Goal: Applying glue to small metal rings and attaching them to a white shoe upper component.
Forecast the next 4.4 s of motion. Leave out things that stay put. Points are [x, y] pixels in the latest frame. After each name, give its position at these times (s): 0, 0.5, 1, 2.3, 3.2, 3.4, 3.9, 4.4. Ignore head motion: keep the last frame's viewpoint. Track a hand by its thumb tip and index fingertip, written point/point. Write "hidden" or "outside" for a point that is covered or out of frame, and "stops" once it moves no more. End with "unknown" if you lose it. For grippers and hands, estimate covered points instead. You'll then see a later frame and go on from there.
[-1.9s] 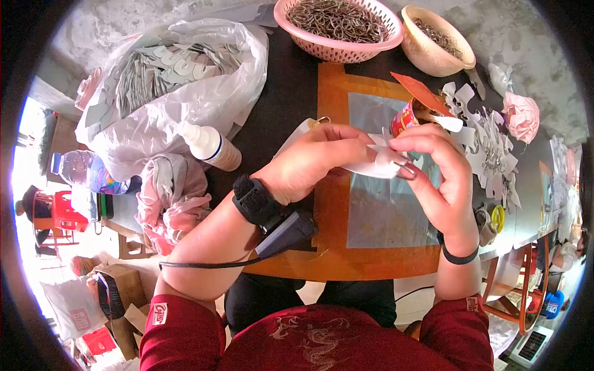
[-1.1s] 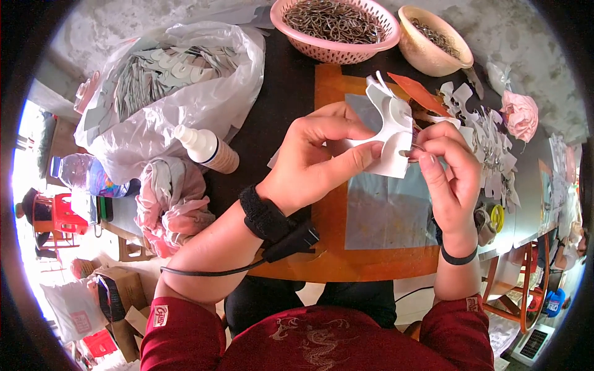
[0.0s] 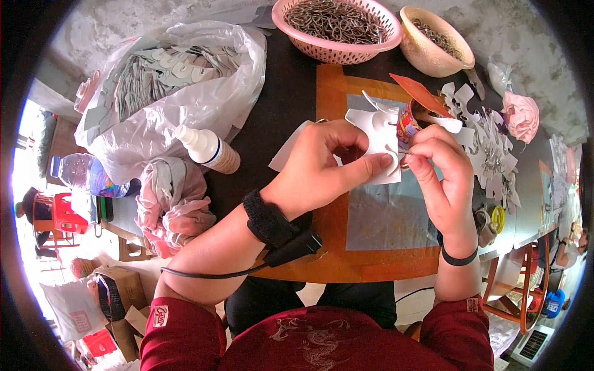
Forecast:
white shoe upper piece: [381, 139] [372, 129] [374, 122] [369, 210] [403, 147] [393, 146] [380, 154] [380, 153]
oval metal ring: [404, 160] [400, 150] [396, 158] [398, 225] [420, 144] [412, 144] [394, 156] [392, 148]
left hand: [381, 164]/[365, 164] [384, 157]/[364, 161] [383, 164]/[354, 163] [382, 205]/[374, 211] [368, 144]/[388, 137] [385, 163]/[373, 149] [380, 175]/[369, 163] [379, 167]/[374, 161]
right hand: [408, 158]/[417, 157] [399, 162]/[411, 148] [399, 168]/[409, 162] [388, 211]/[386, 197] [416, 154]/[420, 146] [412, 155]/[415, 149] [401, 165]/[405, 159] [405, 151]/[407, 146]

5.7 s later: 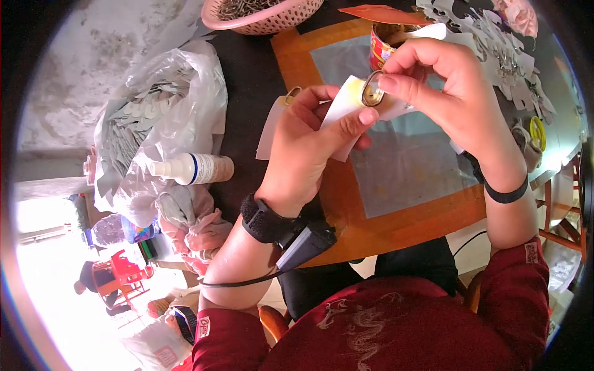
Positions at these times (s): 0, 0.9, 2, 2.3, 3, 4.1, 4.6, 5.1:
white shoe upper piece: [360, 104] [360, 103] [355, 101] [356, 100] [338, 90] [336, 76] [360, 83] [361, 121]
oval metal ring: [374, 89] [375, 88] [370, 90] [371, 91] [349, 79] [346, 75] [357, 83] [345, 94]
left hand: [365, 107]/[356, 97] [368, 110]/[361, 109] [370, 116]/[358, 102] [367, 115]/[357, 104] [340, 100]/[332, 91] [311, 91]/[307, 74] [358, 105]/[348, 93] [334, 94]/[348, 94]
right hand: [386, 85]/[394, 82] [386, 84]/[396, 84] [386, 92]/[383, 82] [386, 97]/[391, 89] [384, 103]/[394, 96] [364, 78]/[351, 95] [372, 97]/[382, 90] [374, 111]/[385, 99]

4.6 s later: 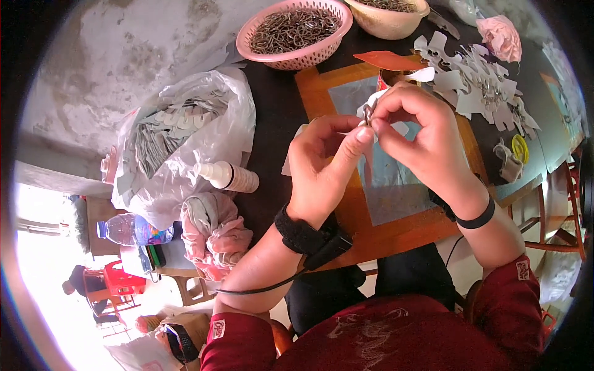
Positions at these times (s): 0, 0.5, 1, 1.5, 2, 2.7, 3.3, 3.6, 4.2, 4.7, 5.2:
white shoe upper piece: [370, 116] [370, 144] [376, 107] [377, 112] [382, 104] [377, 101] [376, 110] [367, 99] [384, 97] [376, 110] [368, 107]
oval metal ring: [368, 116] [358, 124] [365, 123] [366, 128] [372, 123] [375, 124] [366, 121] [358, 113] [372, 121] [367, 122] [352, 119]
left hand: [369, 132]/[361, 124] [350, 123]/[359, 124] [356, 127]/[360, 122] [357, 132]/[361, 128] [361, 131]/[363, 126] [363, 133]/[366, 122] [360, 127]/[361, 125] [351, 120]/[350, 113] [364, 129]/[362, 119] [348, 124]/[362, 125] [347, 122]/[355, 117]
right hand: [379, 126]/[385, 120] [379, 137]/[388, 127] [389, 131]/[376, 120] [389, 139]/[387, 133] [389, 133]/[392, 130] [386, 131]/[388, 136] [384, 132]/[389, 131] [387, 127]/[390, 128] [380, 132]/[381, 139] [382, 135]/[387, 137] [369, 137]/[381, 133]

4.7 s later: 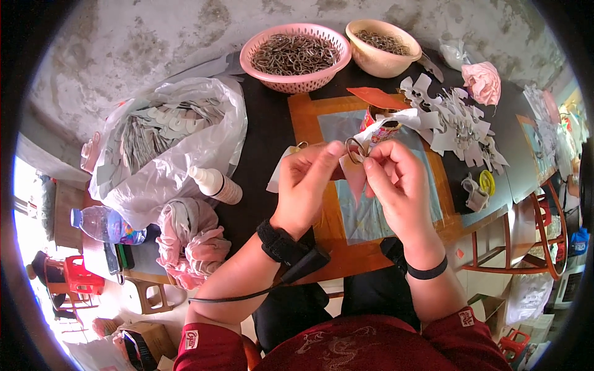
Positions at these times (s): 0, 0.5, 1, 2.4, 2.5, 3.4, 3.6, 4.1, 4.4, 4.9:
white shoe upper piece: [364, 141] [357, 137] [368, 129] [358, 136] [362, 138] [353, 155] [352, 153] [357, 158] [354, 162] [357, 168]
oval metal ring: [355, 150] [341, 147] [350, 150] [339, 159] [342, 157] [349, 176] [345, 175] [354, 185] stops
left hand: [338, 150]/[349, 152] [336, 149]/[343, 145] [351, 159]/[352, 151] [345, 160]/[338, 127] [344, 157]/[340, 127] [346, 171]/[331, 152] [345, 169]/[328, 150] [350, 177]/[333, 162] [350, 178]/[337, 165] [347, 178]/[334, 139]
right hand: [366, 163]/[370, 166] [356, 164]/[365, 161] [367, 159]/[374, 156] [358, 169]/[362, 166] [362, 167]/[364, 166] [368, 175]/[366, 177] [376, 175]/[377, 173] [366, 192]/[376, 192] [364, 196]/[374, 191] [360, 169]/[351, 133]

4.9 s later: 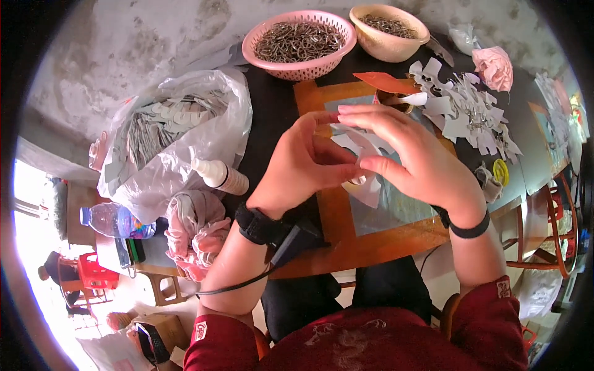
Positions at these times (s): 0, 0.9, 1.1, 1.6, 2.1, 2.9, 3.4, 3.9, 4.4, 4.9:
white shoe upper piece: [364, 156] [358, 149] [357, 156] [352, 132] [358, 109] [350, 125] [348, 114] [348, 115] [344, 124] [345, 114]
oval metal ring: [357, 177] [347, 135] [346, 138] [340, 122] [350, 126] [339, 130] [344, 132] [345, 132] [324, 120] [341, 130]
left hand: [354, 167]/[340, 126] [350, 158]/[353, 153] [351, 156]/[355, 151] [345, 141]/[349, 144] [345, 144]/[343, 138] [337, 137]/[349, 138] [344, 142]/[342, 134] [343, 141]/[341, 133] [329, 131]/[336, 130] [339, 139]/[338, 132]
right hand: [366, 157]/[356, 119] [366, 125]/[365, 109] [367, 130]/[368, 123] [369, 122]/[370, 113] [362, 132]/[368, 128] [361, 138]/[368, 126] [364, 130]/[367, 125] [361, 135]/[366, 131] [360, 137]/[365, 123] [360, 134]/[365, 126]

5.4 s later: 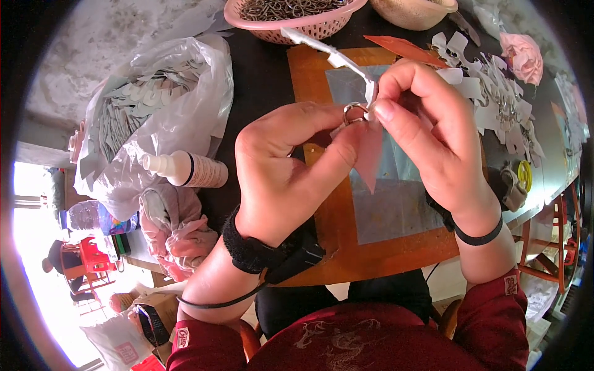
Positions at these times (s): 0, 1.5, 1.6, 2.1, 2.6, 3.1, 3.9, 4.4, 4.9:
white shoe upper piece: [370, 93] [363, 90] [355, 87] [358, 87] [354, 85] [372, 88] [368, 96] [351, 89] [358, 95]
oval metal ring: [355, 114] [330, 121] [326, 121] [331, 125] [348, 139] [367, 137] [365, 144] [348, 131] [354, 127]
left hand: [347, 133]/[347, 114] [328, 109]/[340, 107] [333, 113]/[342, 109] [340, 118]/[343, 113] [338, 121]/[345, 113] [346, 125]/[355, 117] [362, 124]/[359, 126] [336, 105]/[341, 110] [303, 81]/[344, 113]
right hand: [383, 108]/[388, 108] [363, 146]/[393, 127] [362, 143]/[391, 125] [371, 136]/[389, 122] [376, 137]/[389, 135] [387, 132]/[411, 112] [388, 131]/[416, 112] [372, 121]/[379, 110] [384, 115]/[380, 108]

